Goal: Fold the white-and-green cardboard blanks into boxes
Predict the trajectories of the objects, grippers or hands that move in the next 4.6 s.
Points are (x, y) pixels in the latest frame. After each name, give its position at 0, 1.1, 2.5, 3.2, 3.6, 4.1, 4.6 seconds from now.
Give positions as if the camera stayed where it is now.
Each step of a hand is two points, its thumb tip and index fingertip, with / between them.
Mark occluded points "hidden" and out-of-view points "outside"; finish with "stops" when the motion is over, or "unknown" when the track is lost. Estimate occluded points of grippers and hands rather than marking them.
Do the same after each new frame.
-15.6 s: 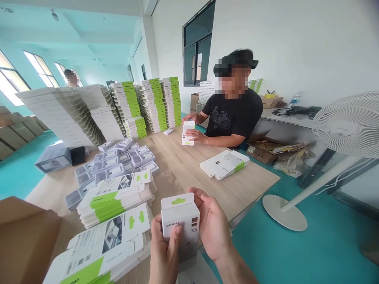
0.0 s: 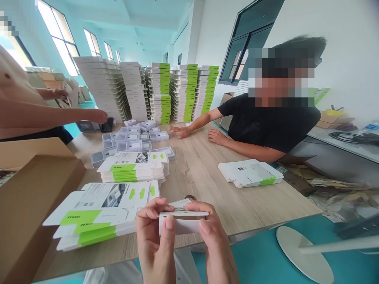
white-and-green cardboard box: (184, 223) (186, 220) (180, 220) (176, 214) (181, 216) (178, 216) (173, 210)
left hand: (166, 213)/(158, 218) (170, 219)/(164, 243) (168, 212)/(170, 208) (171, 207)/(169, 205) (165, 210)/(172, 209) (157, 208)/(175, 211) (172, 204)/(166, 196)
right hand: (199, 213)/(187, 209) (201, 210)/(189, 213) (190, 208)/(183, 211) (190, 204)/(184, 204) (189, 206)/(184, 210) (193, 204)/(180, 206) (195, 209)/(184, 193)

